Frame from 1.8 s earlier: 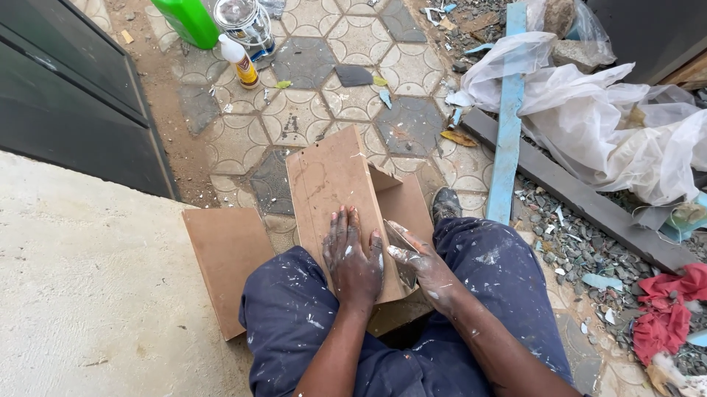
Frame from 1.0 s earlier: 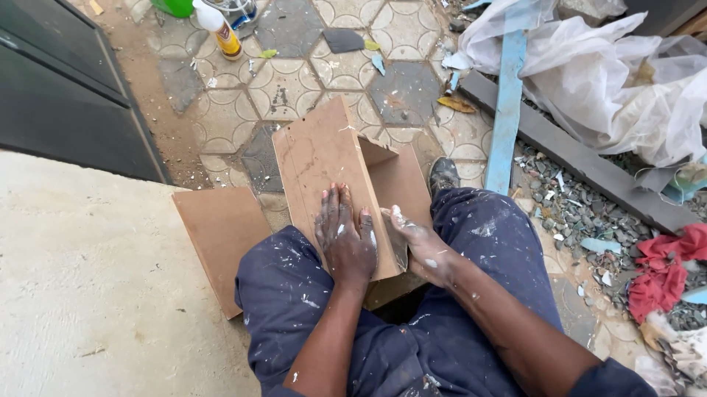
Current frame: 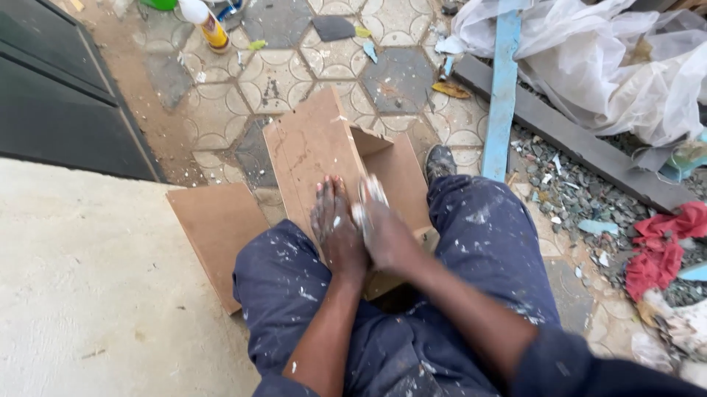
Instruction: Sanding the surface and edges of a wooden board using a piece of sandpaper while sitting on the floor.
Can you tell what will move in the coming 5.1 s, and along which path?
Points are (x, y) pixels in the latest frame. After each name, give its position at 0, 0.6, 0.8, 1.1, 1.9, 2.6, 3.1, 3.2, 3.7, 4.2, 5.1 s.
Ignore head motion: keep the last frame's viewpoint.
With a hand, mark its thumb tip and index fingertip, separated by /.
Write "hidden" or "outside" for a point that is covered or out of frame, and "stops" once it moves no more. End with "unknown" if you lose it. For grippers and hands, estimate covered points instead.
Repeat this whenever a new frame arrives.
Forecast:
folded grey sandpaper: (368, 201) (375, 199) (380, 216) (382, 233) (372, 181) (371, 187) (372, 189) (383, 224) (387, 231) (385, 245) (387, 223)
right hand: (356, 211)/(349, 210) (385, 221)/(372, 195) (381, 229)/(368, 206) (404, 256)/(388, 233) (372, 173)/(363, 176) (370, 205)/(368, 191) (370, 202)/(370, 184) (391, 247)/(387, 232) (409, 252)/(392, 240) (403, 274)/(393, 274) (386, 247)/(383, 241)

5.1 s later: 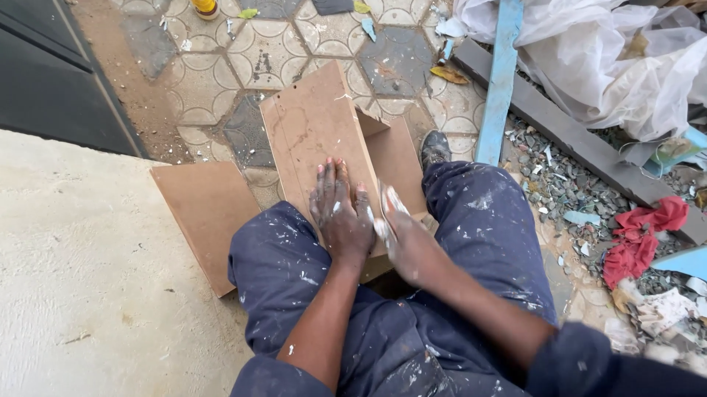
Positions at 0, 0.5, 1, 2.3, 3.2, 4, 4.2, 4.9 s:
open wooden box: (334, 154) (333, 157) (335, 165) (403, 146) (420, 148) (419, 150) (415, 147) (411, 143)
folded grey sandpaper: (384, 206) (381, 211) (385, 198) (451, 176) (433, 207) (405, 213) (428, 185) (425, 213)
left hand: (362, 186)/(341, 161) (351, 185)/(341, 162) (354, 185)/(345, 163) (384, 207)/(351, 186) (358, 186)/(360, 177) (374, 209)/(369, 201) (369, 208)/(364, 198) (390, 156)/(362, 158)
right hand: (383, 230)/(379, 224) (381, 238)/(377, 224) (379, 237)/(377, 221) (429, 219)/(449, 179) (425, 209)/(441, 189) (396, 256)/(398, 227) (426, 220)/(420, 187) (416, 230)/(445, 197)

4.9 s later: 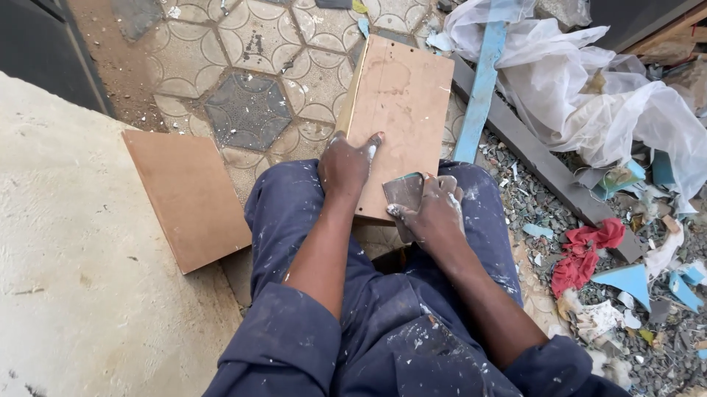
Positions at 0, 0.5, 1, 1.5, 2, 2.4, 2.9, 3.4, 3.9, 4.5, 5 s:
folded grey sandpaper: (403, 198) (393, 180) (403, 180) (390, 171) (379, 159) (381, 151) (382, 137) (377, 155) (381, 129) (390, 126) (386, 148)
left hand: (378, 137)/(348, 140) (379, 136)/(342, 135) (371, 134)/(340, 138) (372, 134)/(340, 139) (362, 131)/(340, 141) (363, 129)/(341, 136) (353, 121)/(340, 138) (349, 122)/(344, 139) stops
right hand: (394, 214)/(423, 186) (386, 199)/(404, 160) (399, 196)/(424, 168) (386, 175)/(410, 141) (375, 137)/(392, 123) (379, 128)/(393, 116) (368, 149)/(391, 132) (368, 177)/(372, 161) (368, 154)/(372, 148) (376, 153)/(378, 137) (366, 171)/(367, 156)

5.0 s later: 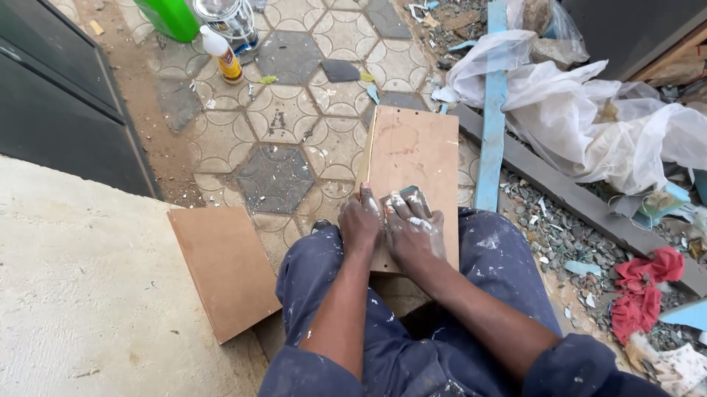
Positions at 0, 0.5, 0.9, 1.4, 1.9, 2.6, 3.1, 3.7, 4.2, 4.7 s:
folded grey sandpaper: (405, 203) (407, 183) (408, 203) (411, 178) (413, 199) (412, 206) (402, 200) (420, 192) (419, 211) (408, 225)
left hand: (366, 187)/(364, 200) (365, 182)/(362, 195) (364, 184)/(362, 195) (366, 185)/(361, 196) (366, 186)/(363, 198) (364, 187)/(362, 199) (364, 187)/(361, 200) (397, 197)/(357, 186) (390, 199)/(357, 192) (374, 187)/(359, 193)
right hand: (388, 227)/(388, 212) (392, 205)/(390, 196) (390, 225)/(385, 214) (403, 204)/(394, 199) (404, 229)/(398, 217) (402, 236)/(393, 226) (397, 232)/(393, 230) (416, 212)/(423, 179) (411, 206)/(435, 175) (401, 231)/(409, 192)

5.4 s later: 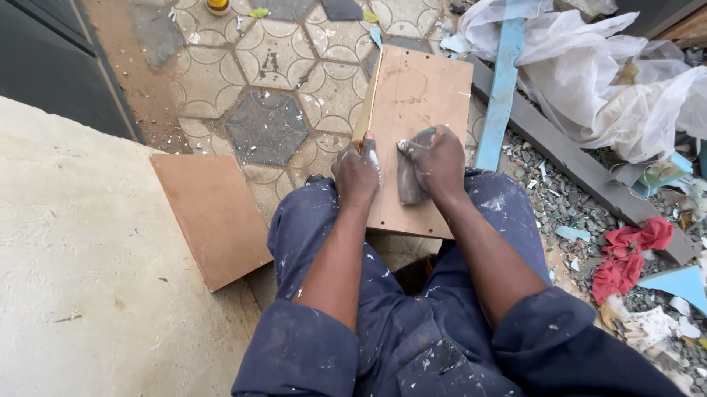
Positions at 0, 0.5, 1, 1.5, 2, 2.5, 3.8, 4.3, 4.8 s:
folded grey sandpaper: (412, 174) (409, 176) (408, 181) (410, 176) (425, 153) (396, 182) (403, 149) (393, 184) (400, 167)
left hand: (369, 135)/(362, 147) (373, 137)/(363, 150) (371, 137)/(361, 148) (373, 138)/(363, 150) (397, 147)/(362, 145) (363, 134)/(365, 147) (371, 134)/(364, 145) stops
right hand: (406, 150)/(417, 146) (403, 149)/(416, 148) (400, 157)/(407, 154) (403, 150)/(411, 148) (415, 155)/(435, 143) (393, 206)/(395, 185) (390, 173)/(394, 158) (392, 211)/(389, 201) (387, 192)/(388, 178)

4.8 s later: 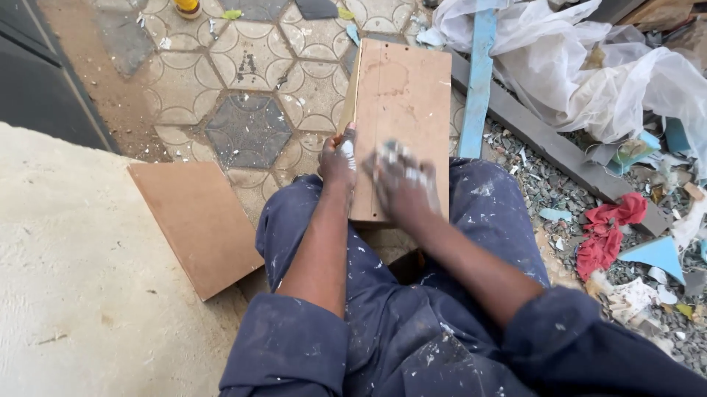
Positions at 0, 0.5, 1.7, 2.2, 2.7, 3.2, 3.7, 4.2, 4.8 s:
open wooden box: (399, 130) (401, 134) (398, 131) (399, 134) (400, 139) (403, 144) (407, 150) (404, 146) (396, 146)
folded grey sandpaper: (384, 159) (383, 136) (386, 148) (374, 142) (380, 110) (376, 80) (369, 79) (378, 73) (367, 183)
left hand: (354, 126)/(347, 138) (355, 131)/(347, 140) (355, 126)/(347, 138) (322, 119)/(350, 132) (305, 127)/(351, 132) (313, 131)/(352, 136) (309, 144)/(363, 142) (310, 133)/(354, 136) (326, 135)/(339, 140)
right hand: (372, 184)/(373, 170) (377, 157)/(382, 147) (375, 178)/(378, 161) (374, 196)/(363, 157) (369, 160)/(377, 130) (358, 114)/(362, 87) (353, 101)/(363, 62) (361, 89)/(372, 59) (361, 230)/(352, 188)

